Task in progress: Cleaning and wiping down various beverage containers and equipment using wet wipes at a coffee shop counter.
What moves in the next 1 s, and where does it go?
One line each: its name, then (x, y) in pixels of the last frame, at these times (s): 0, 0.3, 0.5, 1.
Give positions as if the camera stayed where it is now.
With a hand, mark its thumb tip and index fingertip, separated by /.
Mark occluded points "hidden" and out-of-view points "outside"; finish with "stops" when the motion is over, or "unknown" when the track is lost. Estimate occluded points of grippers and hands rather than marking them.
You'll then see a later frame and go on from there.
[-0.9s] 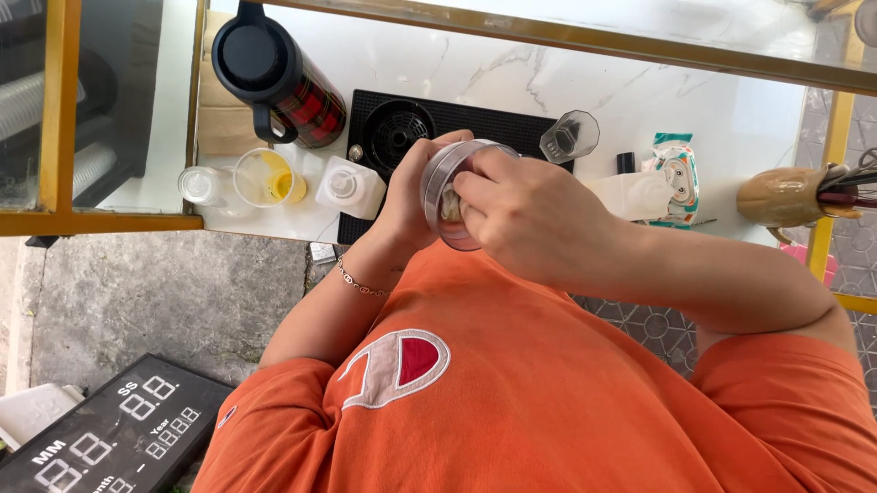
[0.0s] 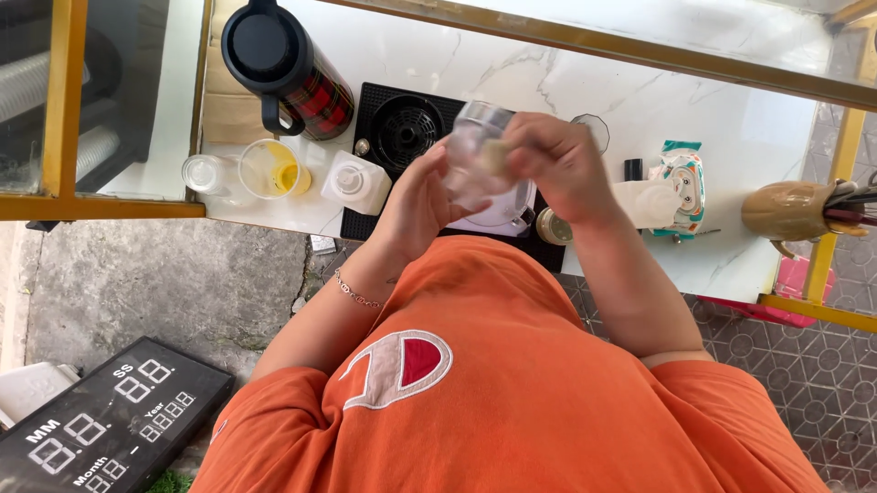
clear plastic shaker lid: (478, 148) (454, 160) (446, 159) (429, 145)
crumpled wet wipe: (496, 155) (469, 143) (482, 136) (452, 157)
left hand: (440, 146)/(469, 130) (420, 130)/(443, 140) (412, 125)/(429, 148) (412, 120)/(410, 159)
right hand: (514, 164)/(507, 171) (470, 138)/(478, 156) (480, 127)/(485, 129) (447, 176)/(461, 153)

